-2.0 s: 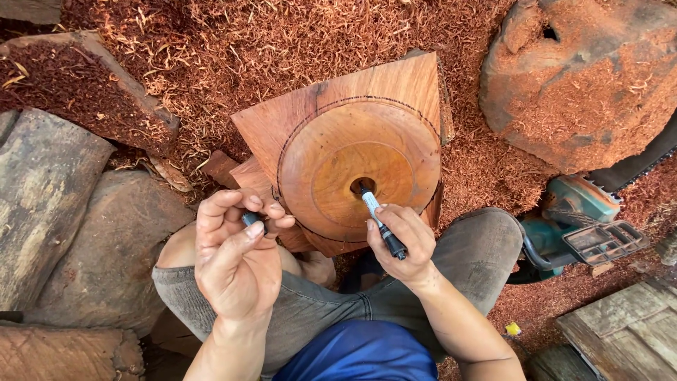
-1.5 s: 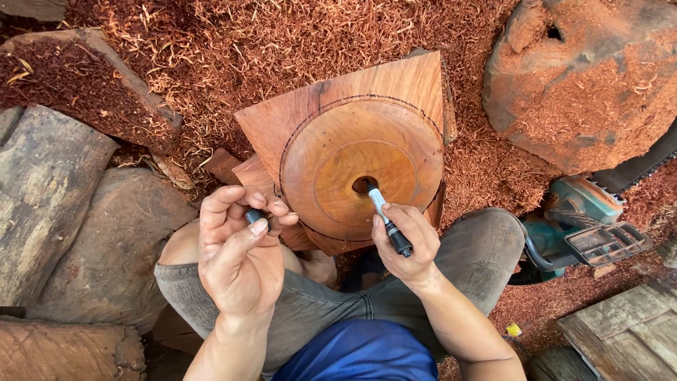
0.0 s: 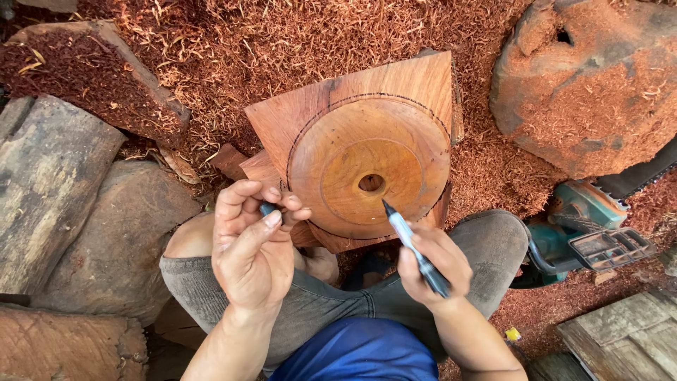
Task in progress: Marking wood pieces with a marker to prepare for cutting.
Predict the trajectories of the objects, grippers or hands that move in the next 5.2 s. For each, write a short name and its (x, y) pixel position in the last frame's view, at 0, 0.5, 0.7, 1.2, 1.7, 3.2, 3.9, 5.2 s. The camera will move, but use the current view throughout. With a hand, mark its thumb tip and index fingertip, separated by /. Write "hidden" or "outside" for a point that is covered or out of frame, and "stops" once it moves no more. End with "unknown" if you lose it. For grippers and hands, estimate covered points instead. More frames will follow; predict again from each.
black and white marker: (415, 248) (449, 327) (458, 328) (522, 341) (506, 366) (396, 223) (395, 222) outside
black marker cap: (271, 212) (373, 264) (376, 268) (430, 333) (437, 357) hidden hidden (450, 360)
left hand: (270, 218)/(252, 185) (368, 260)/(388, 244) (374, 277)/(391, 246) (449, 344)/(451, 322) (457, 373)/(462, 346) (412, 367)/(406, 360) (414, 371)/(430, 363) (450, 364)/(459, 353)
right hand: (406, 244)/(418, 238) (444, 331)/(451, 315) (457, 331)/(462, 316) (533, 344)/(521, 328) (510, 369)/(505, 350) (385, 212)/(393, 207) (384, 210)/(391, 206) outside/(502, 371)

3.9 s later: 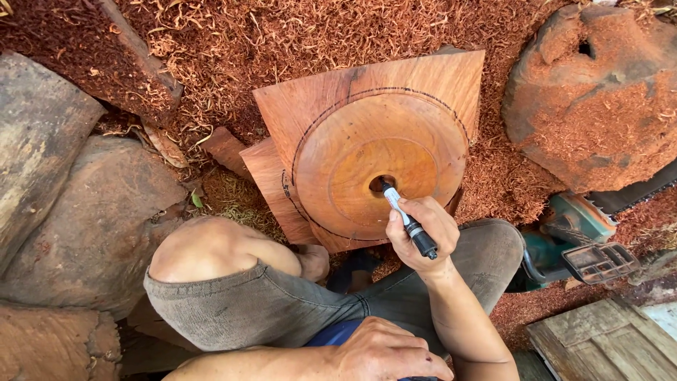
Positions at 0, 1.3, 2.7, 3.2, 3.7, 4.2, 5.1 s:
black and white marker: (406, 220) outside (497, 229) (493, 227) (487, 220) (479, 215) (563, 258)
black marker cap: hidden (455, 368) (528, 211) (522, 209) (508, 206) (506, 199) (574, 237)
round wooden disc with center hole: (381, 167) (381, 167) (195, 111) (111, 119) (209, 133) stops
dark-streaked wood slab with traced circle: (373, 148) (373, 148) (373, 148) (373, 148) (373, 148) (397, 154) (469, 313)
left hand: (423, 379)/(438, 371) (457, 372)/(465, 360) (312, 227)/(288, 141) (158, 205)/(168, 147) (276, 158)/(237, 115) (367, 135)/(340, 106) outside
right hand: (394, 207)/(403, 203) outside/(512, 380) (454, 233)/(484, 226) (449, 226)/(479, 223) (451, 217)/(476, 210) (440, 222)/(471, 209) (562, 258)/(556, 261)

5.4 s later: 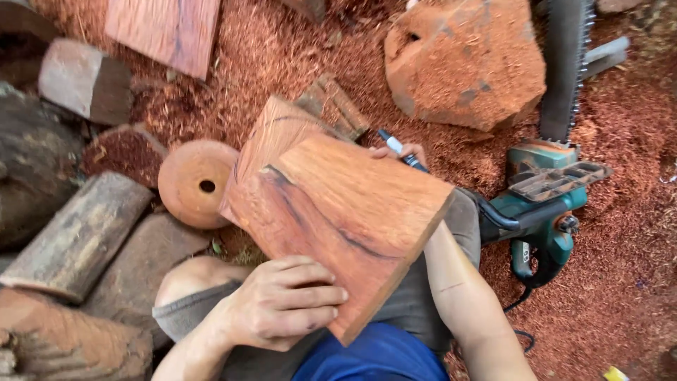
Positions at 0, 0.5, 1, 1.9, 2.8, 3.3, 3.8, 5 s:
black and white marker: (402, 151) (393, 144) (383, 151) (405, 147) (401, 191) (405, 162) (429, 153) (412, 174)
black marker cap: (384, 134) (369, 134) (356, 142) (388, 132) hidden hidden hidden hidden
dark-streaked wood slab with traced circle: (338, 228) (351, 220) (357, 218) (333, 219) (297, 165) (312, 162) (345, 133) (337, 139)
reddish wood slab with traced circle: (275, 143) (275, 143) (275, 143) (275, 143) (275, 143) (275, 143) (253, 214) (95, 181)
left hand: (321, 322)/(331, 311) (365, 318)/(368, 312) (376, 335)/(374, 325) (305, 289)/(297, 246) (245, 88)/(239, 90) (256, 82)/(255, 94) (253, 155)/(234, 158) (61, 183)/(53, 213)
right hand: (408, 150)/(398, 153) (406, 155)/(398, 148) (395, 162)/(386, 152) (413, 152)/(407, 150) (377, 201)/(374, 172) (382, 167)/(375, 149) (407, 147)/(401, 139) (390, 168)/(382, 159)

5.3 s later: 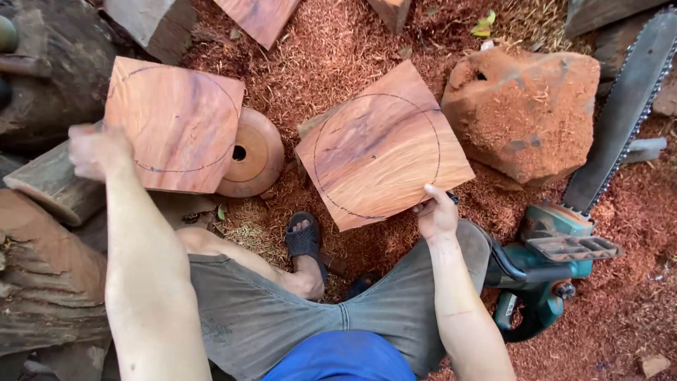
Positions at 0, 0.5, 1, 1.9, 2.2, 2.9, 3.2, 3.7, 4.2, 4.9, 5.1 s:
black and white marker: (452, 198) (445, 193) (436, 205) (386, 230) (424, 218) (390, 250) (397, 243) (405, 235) (482, 195) (555, 185) (545, 167)
black marker cap: hidden hidden (440, 179) (392, 202) (427, 185) (399, 210) (416, 207) (418, 193) (508, 156) (544, 144) (551, 142)
dark-streaked wood slab with traced circle: (383, 148) (385, 141) (351, 186) (321, 185) (323, 182) (332, 186) (337, 174) (335, 171) (392, 159) (445, 142) (440, 146)
reddish wood slab with traced circle: (175, 125) (221, 113) stops
left hand: (115, 121)/(91, 130) (352, 128)/(327, 102) (240, 114)/(288, 129) (212, 131)/(280, 146) (234, 164)/(303, 168) (277, 203)/(328, 193) (270, 152)/(330, 155) (265, 121)/(321, 134) (392, 141)/(393, 100) (356, 108)/(361, 104) (343, 110)/(355, 120)
right hand: (431, 188)/(429, 180) (421, 190)/(436, 165) (410, 231)/(417, 215) (358, 260)/(367, 232) (393, 238)/(407, 221) (349, 279)/(373, 258) (341, 277)/(377, 252) (361, 248)/(383, 245) (420, 212)/(453, 208) (509, 182)/(539, 182) (510, 169)/(534, 172)

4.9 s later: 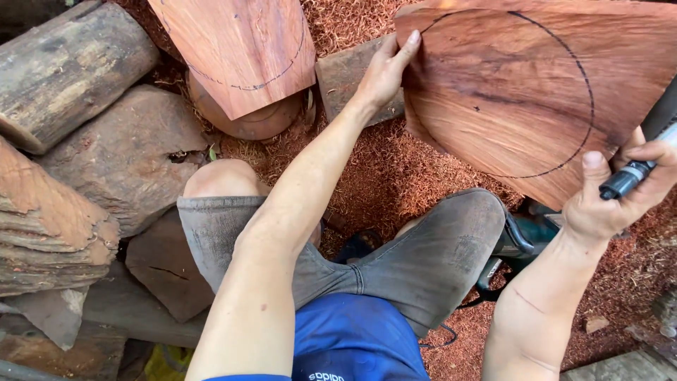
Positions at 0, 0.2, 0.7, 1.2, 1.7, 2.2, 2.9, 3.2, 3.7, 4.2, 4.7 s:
black and white marker: (645, 164) (627, 140) (502, 51) (507, 44) (512, 36) (517, 29) (521, 102) (417, 107) (307, 17) (357, 58) (310, 121)
black marker cap: (649, 114) (645, 111) hidden hidden hidden (547, 17) (559, 89) (445, 70) outside (372, 47) hidden
dark-streaked wood slab with traced circle: (524, 95) (511, 100) (418, 67) (485, 87) (466, 133) (407, 65) (407, 80) (416, 79) stops
left hand: (416, 36)/(410, 31) (399, 35)/(402, 51) (328, 18)/(333, 19) (458, 82)/(474, 30) (455, 111)/(448, 72) (327, 45)/(316, 45) (350, 64)/(320, 24) (447, 71)/(444, 84) outside (380, 52)/(369, 59) (316, 121)/(296, 105)
right hand: (587, 153)/(625, 158) (581, 137)/(612, 144) (477, 60)/(493, 47) (467, 56)/(464, 58) (491, 64)/(468, 68) (483, 37)/(502, 29) (487, 107)/(516, 80) (411, 126)/(406, 104) (431, 132)/(445, 103) (415, 130)/(427, 117) (429, 337)/(443, 320)

